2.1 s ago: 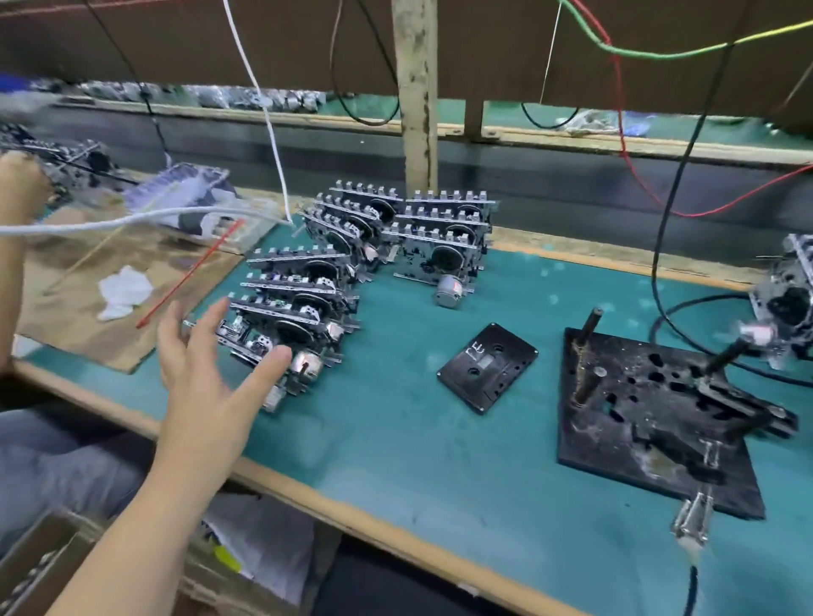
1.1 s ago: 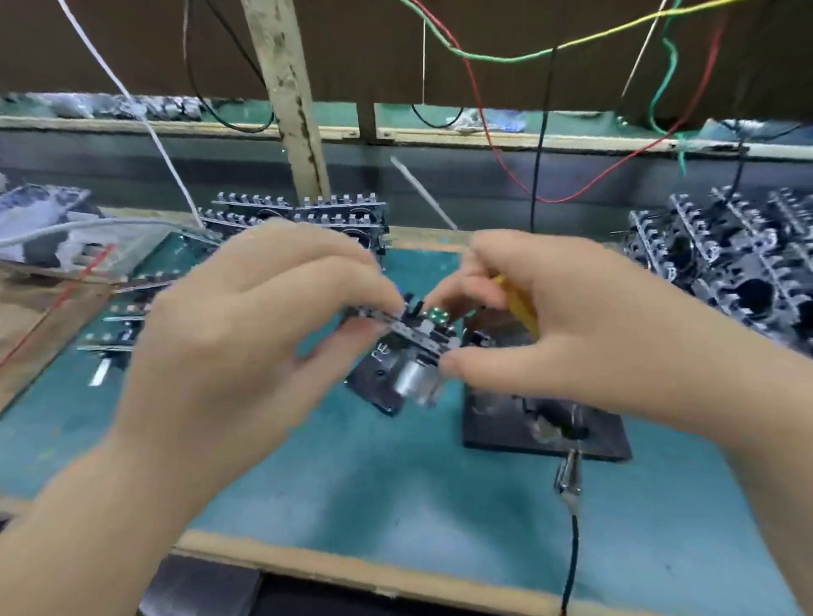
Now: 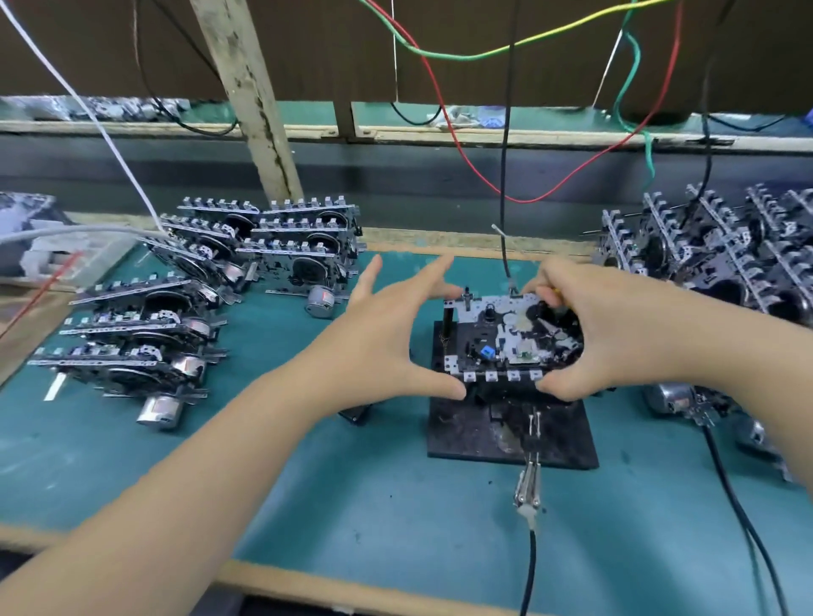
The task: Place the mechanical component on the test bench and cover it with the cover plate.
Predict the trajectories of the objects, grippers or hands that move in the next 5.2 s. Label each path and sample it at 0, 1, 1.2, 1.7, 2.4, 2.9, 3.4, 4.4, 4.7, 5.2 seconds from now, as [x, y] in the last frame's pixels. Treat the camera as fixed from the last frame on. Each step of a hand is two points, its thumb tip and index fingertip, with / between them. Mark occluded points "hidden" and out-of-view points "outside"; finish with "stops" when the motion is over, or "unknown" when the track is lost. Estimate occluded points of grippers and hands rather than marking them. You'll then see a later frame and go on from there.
metal cassette deck mechanism: [506, 340] [505, 343] [505, 346] [499, 351] [502, 367] [511, 366] stops
black cassette cover plate marked FE: [356, 411] [356, 411] [356, 411] [356, 411] [512, 326] [511, 326] [505, 327] [505, 314] stops
yellow-handled screwdriver: [523, 264] [568, 301] [565, 301] [605, 318] [615, 340] [615, 353] [613, 375] [650, 346] [639, 344] [649, 326]
metal test probe with black cable: [528, 488] [528, 488] [528, 488] [528, 488] [528, 488] [528, 488] [528, 488] hidden hidden [519, 416]
left hand: [471, 389]/[456, 245] [465, 381]/[450, 253] [462, 387]/[454, 268] [449, 393]/[436, 274] [487, 342]/[511, 319] [469, 383]/[511, 318] [501, 467]/[509, 343] [508, 332]/[478, 271] [512, 353]/[480, 272] [512, 401]/[510, 334]
right hand: [541, 394]/[558, 315] [533, 396]/[559, 317] [535, 406]/[557, 321] [574, 399]/[605, 333] [573, 396]/[604, 347] [565, 358]/[602, 361] [563, 399]/[605, 382] [595, 358]/[587, 376] [582, 358]/[611, 297] [619, 319]/[645, 315]

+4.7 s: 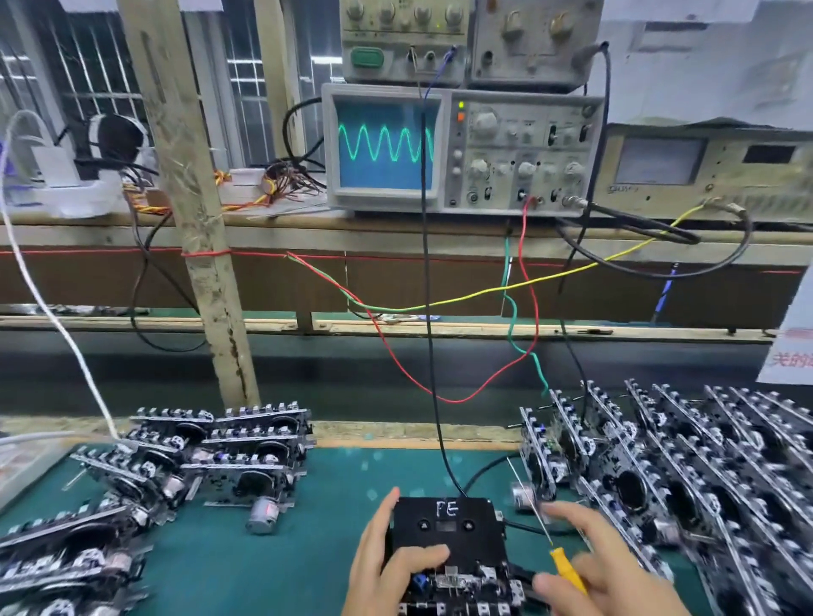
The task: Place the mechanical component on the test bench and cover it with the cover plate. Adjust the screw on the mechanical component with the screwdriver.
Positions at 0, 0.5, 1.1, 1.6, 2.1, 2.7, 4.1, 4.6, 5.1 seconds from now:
yellow-handled screwdriver: [560, 559] [550, 556] [483, 526] [484, 515] [459, 506] [472, 507] stops
left hand: [450, 581]/[418, 484] outside/[450, 553] outside/[449, 556] outside/[449, 555] outside/[447, 563] outside/[455, 567] outside/[451, 560] outside/[449, 558] outside/[446, 555]
right hand: [517, 577]/[528, 510] [526, 551]/[546, 544] [462, 534]/[473, 519] [461, 526]/[471, 514] [439, 520]/[441, 468] [461, 519]/[460, 494] [460, 510]/[472, 487] stops

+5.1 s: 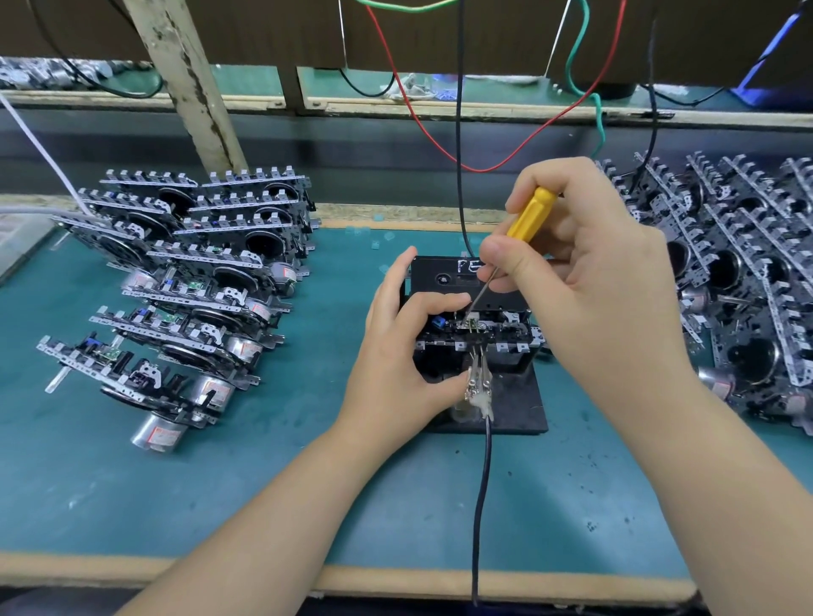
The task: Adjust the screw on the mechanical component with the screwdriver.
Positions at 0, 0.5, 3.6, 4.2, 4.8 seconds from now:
yellow-handled screwdriver: [518, 235] [520, 235] [501, 224] [496, 212] [487, 218]
left hand: [474, 372]/[467, 303] [477, 371]/[470, 303] [495, 366]/[474, 292] [496, 375]/[477, 298] [417, 326]/[437, 280]
right hand: [494, 239]/[512, 213] [497, 238]/[516, 210] [488, 234]/[474, 197] [473, 222]/[477, 181] [471, 230]/[461, 186]

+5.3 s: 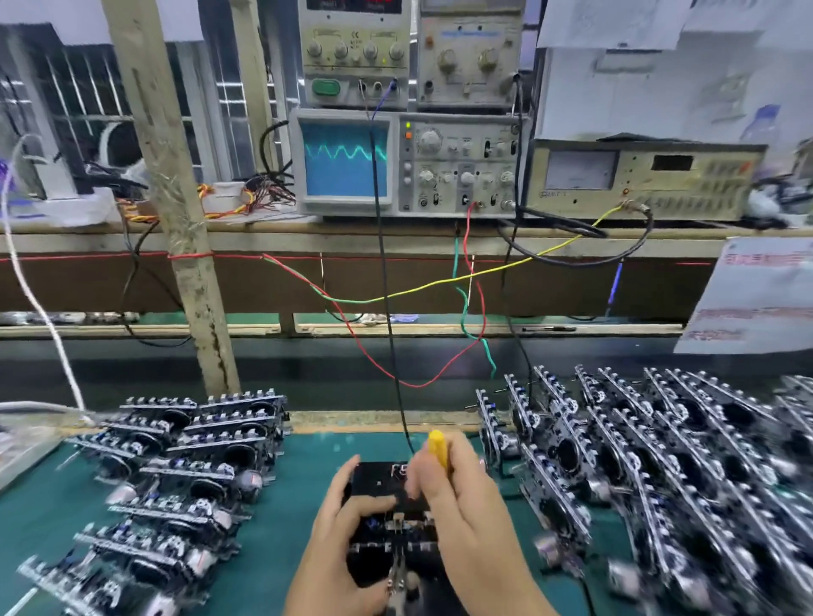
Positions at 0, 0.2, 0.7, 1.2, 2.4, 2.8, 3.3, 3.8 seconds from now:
metal cassette deck mechanism: [396, 533] [396, 533] [396, 533] [396, 533] [396, 533] [396, 533] [396, 533] [401, 513]
black cassette cover plate marked FE: [391, 486] [391, 486] [391, 486] [391, 486] [391, 486] [411, 485] [386, 461] [292, 555]
yellow-handled screwdriver: [437, 453] [456, 506] [467, 523] [469, 514] [471, 519] [466, 510] [470, 511] [440, 476]
metal test probe with black cable: [399, 587] [398, 591] [397, 580] [404, 575] [404, 574] outside stops
left hand: [418, 576]/[396, 500] [418, 591]/[400, 507] [418, 595]/[405, 512] [429, 585]/[406, 500] [422, 585]/[409, 505] [406, 517]/[408, 502] [390, 455]/[378, 423] [342, 580]/[329, 519]
right hand: [418, 450]/[413, 474] [436, 510]/[429, 485] [450, 548]/[436, 490] [462, 539]/[442, 485] [432, 547]/[444, 483] [431, 544]/[442, 475] [430, 557]/[446, 484] [424, 509]/[433, 493]

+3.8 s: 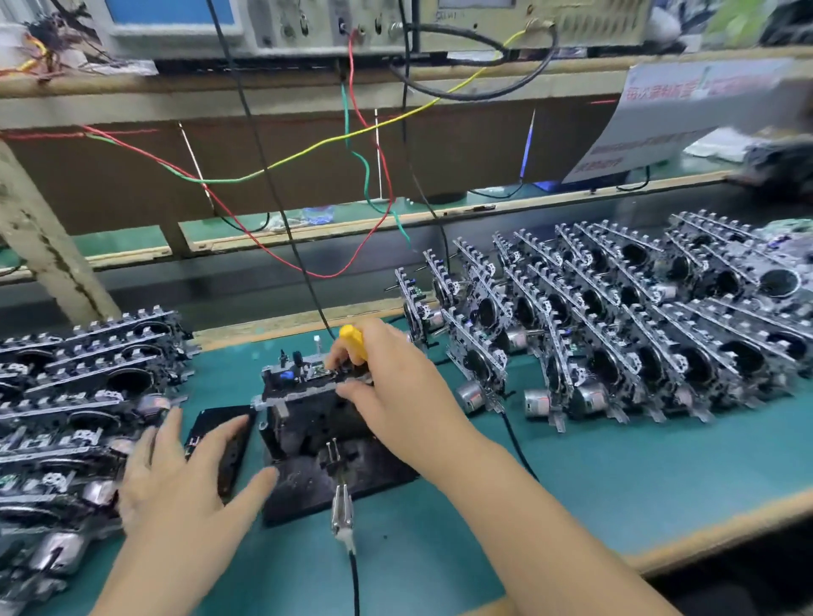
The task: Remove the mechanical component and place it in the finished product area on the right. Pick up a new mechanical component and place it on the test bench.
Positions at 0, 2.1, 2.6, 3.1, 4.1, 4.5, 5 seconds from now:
yellow-handled screwdriver: [354, 345] [104, 461] [20, 512] [233, 389] [355, 328] [364, 321] [376, 328]
metal cassette deck mechanism: [25, 578] outside outside [221, 439] [326, 388] stops
left hand: [272, 466]/[248, 416] outside unknown
right hand: [342, 381]/[348, 362] [90, 528]/[81, 502] [21, 565]/[11, 542] [177, 516]/[215, 421] [370, 429]/[357, 351] [378, 412]/[365, 344] [381, 414]/[364, 347]

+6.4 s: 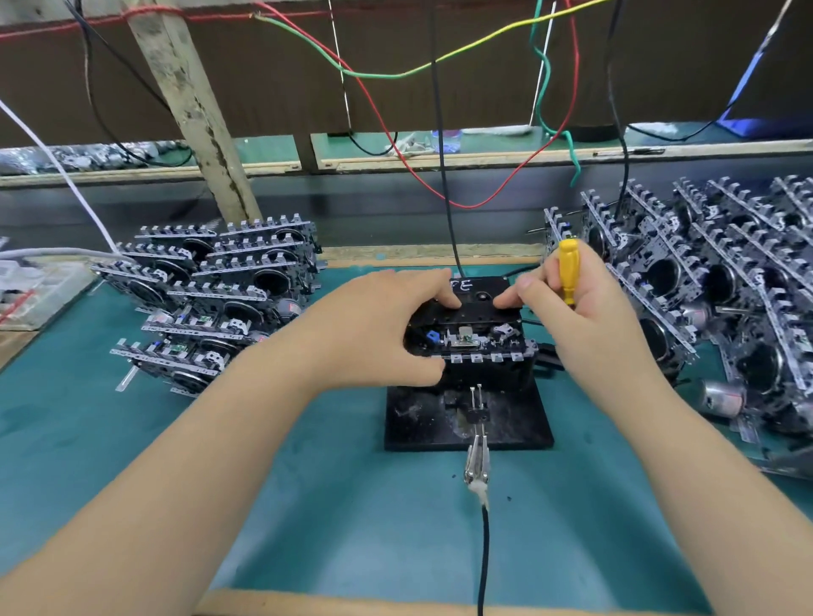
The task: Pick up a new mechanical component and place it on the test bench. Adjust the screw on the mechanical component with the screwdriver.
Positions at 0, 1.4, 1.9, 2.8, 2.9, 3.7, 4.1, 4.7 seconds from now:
yellow-handled screwdriver: [569, 274] [606, 352] [590, 336] [561, 356] [560, 354] [564, 353] stops
metal test probe with black cable: [476, 461] [472, 370] [471, 385] [467, 392] [466, 391] [465, 388] [468, 388] [460, 387]
left hand: [444, 360]/[457, 304] [480, 349]/[459, 290] [498, 387]/[457, 302] [490, 400]/[469, 323] [493, 402]/[468, 324] [493, 402]/[471, 320] [490, 399]/[470, 319] [489, 398]/[474, 331]
right hand: [523, 281]/[553, 294] [543, 369]/[530, 346] [546, 361]/[551, 353] [508, 366]/[530, 321] [508, 363]/[528, 324] [511, 358]/[533, 321] [505, 360]/[531, 324] [516, 360]/[538, 331]

